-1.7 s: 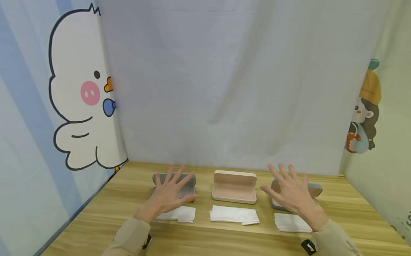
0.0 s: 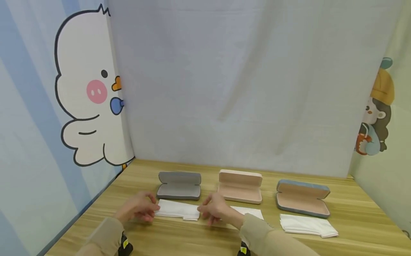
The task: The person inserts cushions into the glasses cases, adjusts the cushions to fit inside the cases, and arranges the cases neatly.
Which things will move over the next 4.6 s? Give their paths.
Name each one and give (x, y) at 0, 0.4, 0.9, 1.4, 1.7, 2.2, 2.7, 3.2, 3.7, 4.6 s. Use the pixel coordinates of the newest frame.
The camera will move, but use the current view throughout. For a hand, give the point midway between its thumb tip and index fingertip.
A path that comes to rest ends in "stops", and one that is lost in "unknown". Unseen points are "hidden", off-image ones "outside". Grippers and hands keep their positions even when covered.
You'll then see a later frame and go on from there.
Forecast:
folded white cloth: (177, 210) (178, 210) (178, 210) (178, 196) (178, 188) (179, 191) stops
left hand: (159, 201) (158, 204) (161, 206) (161, 189) (160, 183) (161, 187) (160, 187) (160, 188) (162, 186) (159, 182)
right hand: (198, 204) (194, 210) (194, 209) (193, 194) (193, 187) (193, 187) (194, 189) (194, 192) (193, 193) (193, 188)

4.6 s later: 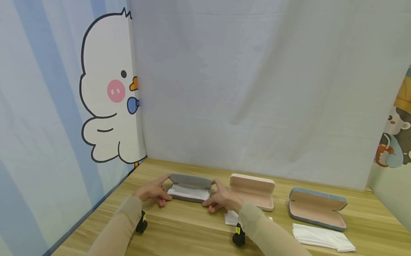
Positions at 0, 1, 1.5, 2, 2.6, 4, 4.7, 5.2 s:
folded white cloth: (232, 218) (232, 218) (232, 218) (232, 218) (232, 218) (251, 220) (249, 211) (251, 195)
left hand: (170, 182) (174, 183) (174, 184) (176, 180) (205, 188) (228, 213) (226, 202) (230, 188)

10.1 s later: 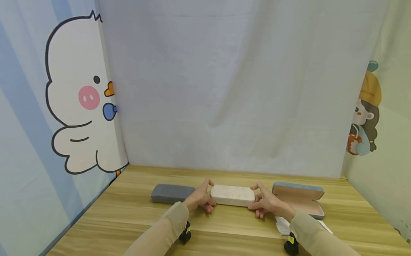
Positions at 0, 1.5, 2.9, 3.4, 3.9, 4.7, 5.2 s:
folded white cloth: (283, 225) (304, 227) (299, 206) stops
left hand: (212, 191) (276, 222) (273, 201) (273, 196) (270, 201) (269, 195) (272, 196)
right hand: (244, 193) (314, 216) (312, 205) (307, 201) (308, 202) (311, 197) (310, 196)

